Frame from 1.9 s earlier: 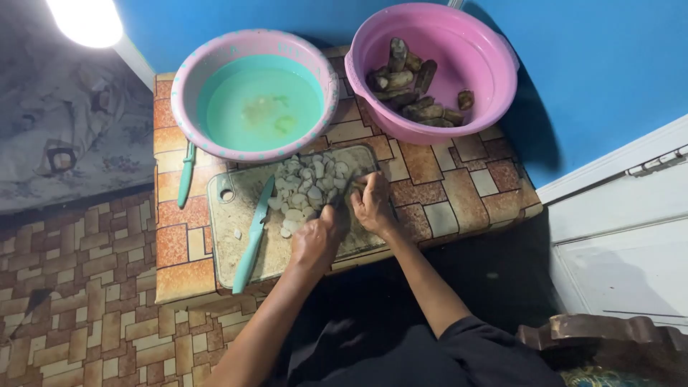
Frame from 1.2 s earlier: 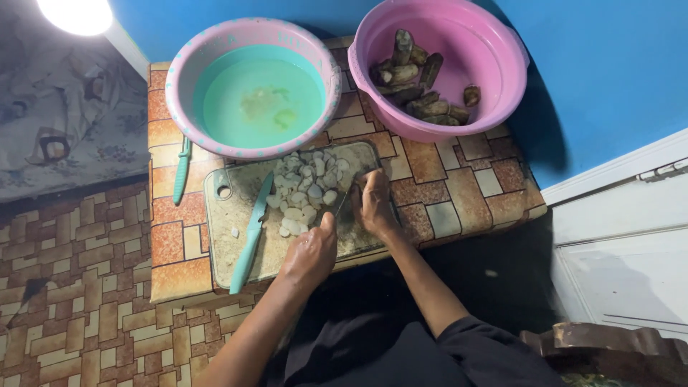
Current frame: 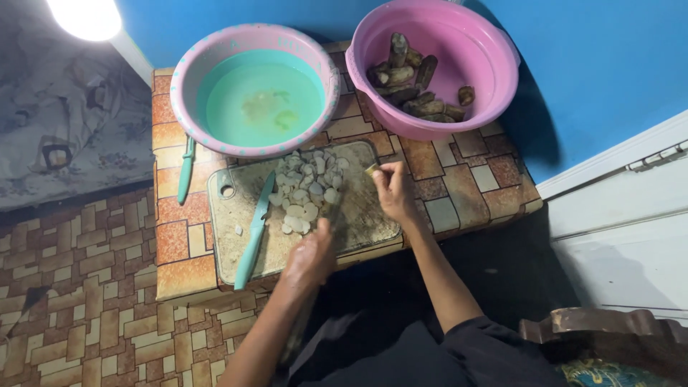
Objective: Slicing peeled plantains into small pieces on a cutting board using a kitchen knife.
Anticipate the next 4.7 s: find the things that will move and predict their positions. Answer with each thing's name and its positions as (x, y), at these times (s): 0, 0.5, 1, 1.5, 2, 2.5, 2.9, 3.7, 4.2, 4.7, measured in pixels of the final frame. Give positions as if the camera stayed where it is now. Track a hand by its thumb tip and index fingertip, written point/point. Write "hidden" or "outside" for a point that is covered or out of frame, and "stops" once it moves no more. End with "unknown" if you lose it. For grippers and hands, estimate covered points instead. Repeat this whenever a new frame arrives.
large dark-bladed kitchen knife: (334, 213) (335, 207) (339, 203) (342, 195) (342, 206) (341, 190) (334, 197) (344, 198) (331, 193) (325, 209)
peeled plantain piece: (373, 172) (359, 181) (358, 179) (361, 177) (359, 181) (358, 180) (359, 183) (357, 185) (367, 182) (362, 187)
left hand: (327, 253)/(326, 240) (327, 246)/(326, 237) (327, 240)/(326, 230) (333, 231)/(327, 211) (326, 246)/(326, 221) (331, 226)/(328, 207) (322, 233)/(323, 213) (335, 234)/(332, 221) (323, 233)/(320, 208) (319, 251)/(317, 238)
right hand: (376, 173)/(385, 169) (353, 185)/(363, 181) (353, 182)/(361, 182) (361, 181)/(363, 178) (356, 185)/(361, 180) (355, 186)/(358, 182) (357, 187)/(359, 186) (353, 188)/(361, 180) (365, 180)/(372, 178) (356, 188)/(359, 184)

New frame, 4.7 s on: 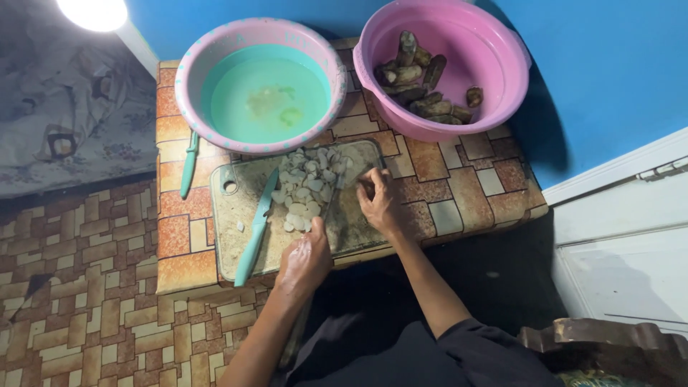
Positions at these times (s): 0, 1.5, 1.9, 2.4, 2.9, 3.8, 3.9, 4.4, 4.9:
large dark-bladed kitchen knife: (328, 207) (346, 209) (349, 193) (339, 202) (347, 201) (347, 206) (348, 202) (337, 193) (349, 206)
left hand: (321, 250)/(319, 236) (334, 251)/(332, 224) (344, 227)/(336, 207) (332, 245)/(326, 216) (337, 237)/(332, 230) (337, 241)/(333, 232) (338, 238)/(334, 226) (329, 229)/(325, 218) (335, 242)/(334, 232)

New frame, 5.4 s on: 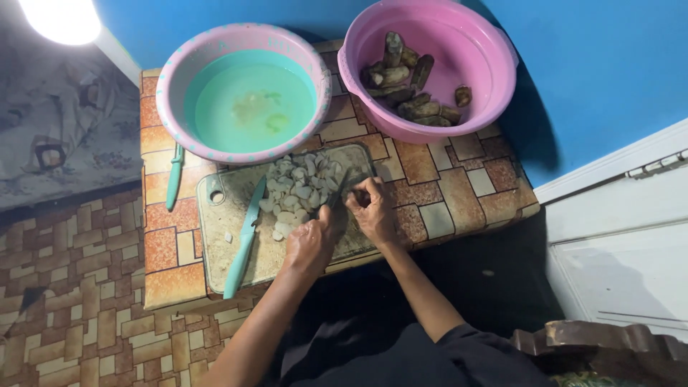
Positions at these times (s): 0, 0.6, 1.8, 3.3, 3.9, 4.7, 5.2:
large dark-bladed kitchen knife: (334, 197) (340, 213) (331, 234) (338, 200) (338, 218) (329, 207) (343, 215)
left hand: (326, 237)/(321, 209) (328, 260)/(327, 233) (319, 284)/(317, 271) (331, 232)/(328, 225) (327, 259)/(327, 229) (324, 247)/(319, 230) (334, 255)/(330, 229)

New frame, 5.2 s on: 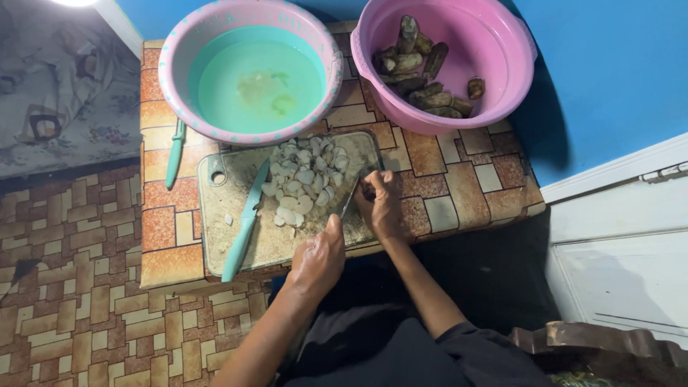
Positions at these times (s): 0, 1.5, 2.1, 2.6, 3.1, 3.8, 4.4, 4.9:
large dark-bladed kitchen knife: (346, 203) (345, 199) (342, 187) (341, 199) (344, 190) (334, 184) (335, 181) (338, 191)
peeled plantain piece: (365, 189) (364, 184) (362, 181) (360, 185) (362, 182) (368, 183) (355, 168) (371, 162)
left hand: (334, 243)/(332, 217) (333, 237)/(330, 214) (330, 220)/(329, 211) (328, 238)/(332, 209) (333, 226)/(331, 213) (322, 221)/(321, 204) (336, 227)/(327, 209) (336, 244)/(332, 226)
right hand: (360, 187)/(367, 183) (357, 183)/(364, 182) (360, 176)/(364, 179) (356, 182)/(362, 183) (359, 180)/(364, 185) (362, 182)/(366, 179) (345, 164)/(350, 163) (363, 164)/(371, 157)

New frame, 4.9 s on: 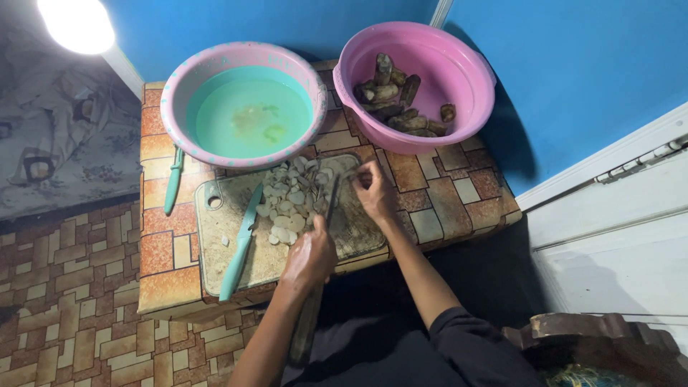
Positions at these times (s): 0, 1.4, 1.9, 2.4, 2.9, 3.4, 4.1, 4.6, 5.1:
large dark-bladed kitchen knife: (330, 203) (333, 189) (331, 200) (335, 190) (325, 197) (335, 192) (331, 202) (333, 203) (332, 192)
left hand: (331, 252)/(326, 236) (320, 220)/(325, 207) (327, 243)/(322, 226) (336, 225)/(329, 212) (321, 238)/(313, 216) (328, 229)/(322, 205) (323, 241)/(318, 213) (323, 242)/(324, 219) (328, 226)/(323, 215)
right hand: (352, 179)/(359, 173) (344, 177)/(349, 178) stops

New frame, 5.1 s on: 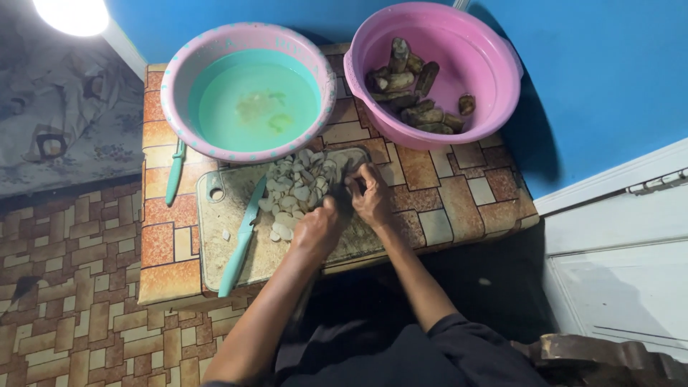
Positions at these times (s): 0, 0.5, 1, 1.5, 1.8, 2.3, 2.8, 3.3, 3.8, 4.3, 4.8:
large dark-bladed kitchen knife: (337, 188) (327, 199) (337, 198) (337, 189) (335, 201) (339, 194) (345, 187) (347, 179) (333, 192) (325, 209) (325, 213)
left hand: (331, 224)/(327, 212) (324, 241)/(318, 225) (330, 239)/(326, 219) (331, 227)/(325, 210) (328, 243)/(322, 218) (330, 231)/(326, 215) (338, 219)/(333, 210) (340, 206)/(336, 200) (328, 225)/(323, 212) (323, 256)/(320, 241) (320, 259)/(319, 243)
right hand: (349, 175)/(354, 177) (350, 176)/(355, 177) (349, 178)/(355, 179) (351, 179)/(356, 180) (348, 178)/(354, 181) (353, 177)/(355, 176) (356, 175)/(359, 175) (357, 171)/(359, 172) (356, 180)/(359, 177) (351, 197)/(356, 185) (342, 200)/(345, 191)

